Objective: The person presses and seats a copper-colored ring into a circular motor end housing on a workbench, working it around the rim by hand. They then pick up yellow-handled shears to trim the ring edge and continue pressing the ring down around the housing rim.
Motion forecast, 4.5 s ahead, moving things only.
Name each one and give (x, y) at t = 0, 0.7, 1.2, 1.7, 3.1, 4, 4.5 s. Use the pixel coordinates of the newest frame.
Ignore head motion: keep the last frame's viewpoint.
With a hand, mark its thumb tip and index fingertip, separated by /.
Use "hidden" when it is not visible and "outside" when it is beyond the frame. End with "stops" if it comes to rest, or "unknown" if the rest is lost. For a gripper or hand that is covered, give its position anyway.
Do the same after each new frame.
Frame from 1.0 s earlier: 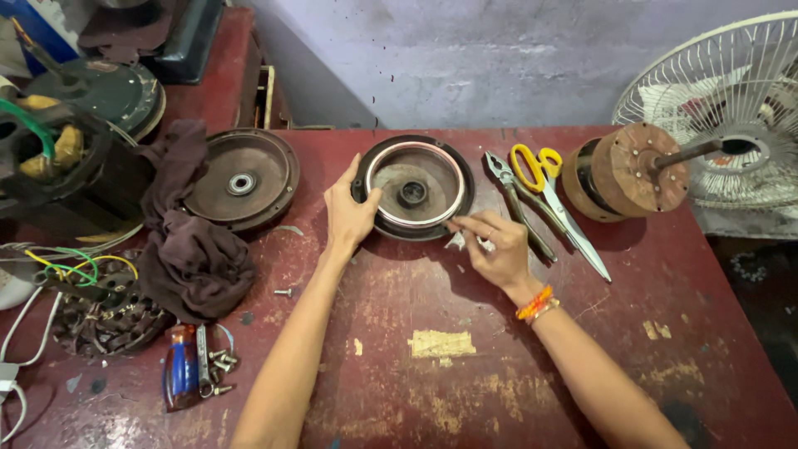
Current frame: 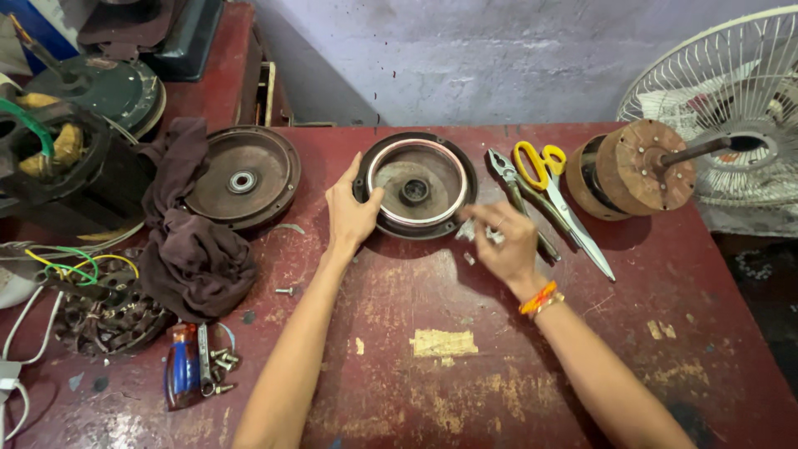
small grey abrasive strip: hidden (455, 221) (465, 214) (474, 206) (480, 206) (479, 199) (473, 210)
left hand: (380, 188)/(358, 150) (393, 199)/(371, 150) stops

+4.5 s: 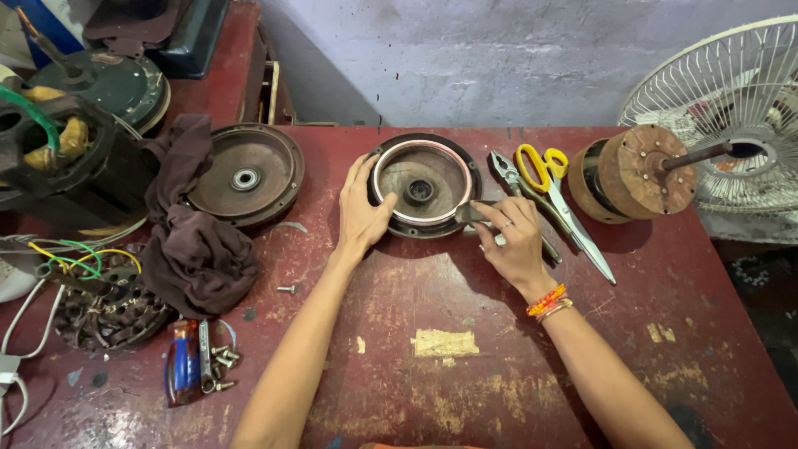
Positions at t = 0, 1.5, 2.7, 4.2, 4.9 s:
round black motor end housing with copper-colored ring: (421, 187) (420, 185) (413, 171) stops
small grey abrasive strip: (474, 212) (486, 204) (473, 194) (454, 202) (468, 197)
left hand: (390, 195)/(376, 155) (390, 196)/(373, 156) (384, 179)/(366, 146) stops
right hand: (478, 224)/(474, 204) (468, 228)/(462, 221) (457, 217)/(450, 212) (446, 228)/(436, 223) (450, 223)/(440, 216)

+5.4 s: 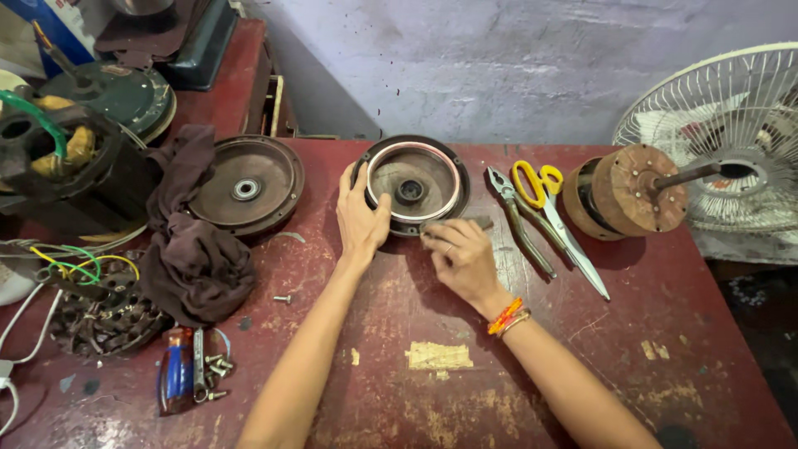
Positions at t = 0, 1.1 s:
small grey abrasive strip: (458, 224) (479, 208)
right hand: (443, 243)/(435, 238) (460, 227)/(451, 219)

